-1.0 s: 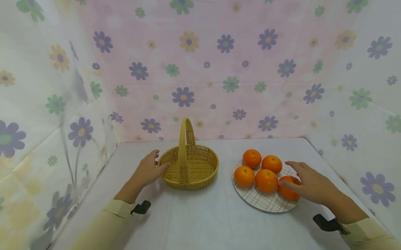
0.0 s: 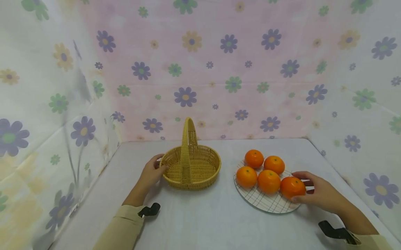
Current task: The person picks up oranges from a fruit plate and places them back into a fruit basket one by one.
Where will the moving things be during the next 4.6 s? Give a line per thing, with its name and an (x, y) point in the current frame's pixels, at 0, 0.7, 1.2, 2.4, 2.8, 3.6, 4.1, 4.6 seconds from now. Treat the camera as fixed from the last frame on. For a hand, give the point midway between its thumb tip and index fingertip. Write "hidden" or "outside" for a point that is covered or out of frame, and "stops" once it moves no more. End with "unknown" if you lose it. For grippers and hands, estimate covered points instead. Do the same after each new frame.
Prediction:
orange: (293, 188) (296, 183) (294, 171) (246, 146) (235, 146) (214, 154) (204, 163) (201, 167)
right hand: (286, 185) (291, 181) (288, 169) (241, 144) (230, 145) (210, 152) (199, 162) (196, 166)

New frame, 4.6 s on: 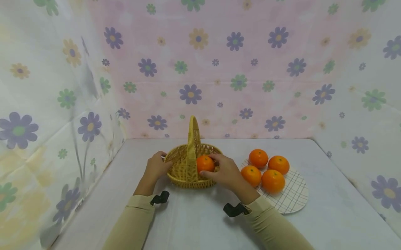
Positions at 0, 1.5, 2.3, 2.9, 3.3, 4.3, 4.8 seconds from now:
right hand: (200, 165) (197, 169) (199, 169) (208, 159) (215, 153) (256, 139) (273, 143)

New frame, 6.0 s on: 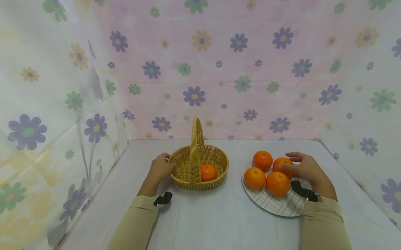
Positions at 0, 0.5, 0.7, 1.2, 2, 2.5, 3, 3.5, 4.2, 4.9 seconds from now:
orange: (283, 167) (284, 168) (284, 168) (286, 162) (281, 153) (274, 149) (265, 148) (254, 149) (240, 152) (228, 156)
right hand: (278, 160) (278, 164) (278, 164) (280, 158) (276, 147) (268, 144) (259, 143) (249, 144) (234, 148) (223, 153)

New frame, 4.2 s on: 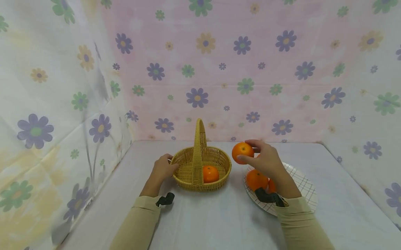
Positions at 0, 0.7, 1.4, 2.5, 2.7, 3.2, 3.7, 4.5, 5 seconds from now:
orange: (211, 174) (211, 174) (211, 174) (211, 174) (207, 175) (203, 175) (197, 176) (191, 174) (189, 173)
orange: (242, 153) (231, 158) (227, 159) (221, 161) (220, 163) (218, 166) (216, 168) (212, 171) (211, 173)
right hand: (237, 149) (225, 154) (220, 156) (215, 159) (214, 160) (212, 162) (210, 165) (206, 170) (204, 171)

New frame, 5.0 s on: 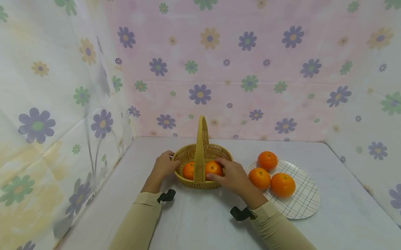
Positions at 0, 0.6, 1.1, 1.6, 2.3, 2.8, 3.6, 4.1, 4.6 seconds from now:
right hand: (206, 169) (206, 169) (207, 169) (208, 167) (209, 168) (214, 168) (231, 160) (253, 149) (257, 158)

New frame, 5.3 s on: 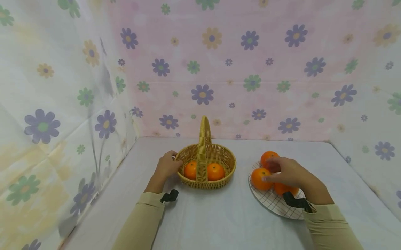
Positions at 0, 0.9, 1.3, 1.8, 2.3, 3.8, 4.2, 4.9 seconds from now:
orange: (262, 179) (262, 179) (262, 179) (262, 177) (260, 172) (242, 157) (240, 157) (235, 155)
right hand: (258, 171) (257, 179) (257, 179) (256, 176) (255, 172) (236, 157) (234, 156) (230, 154)

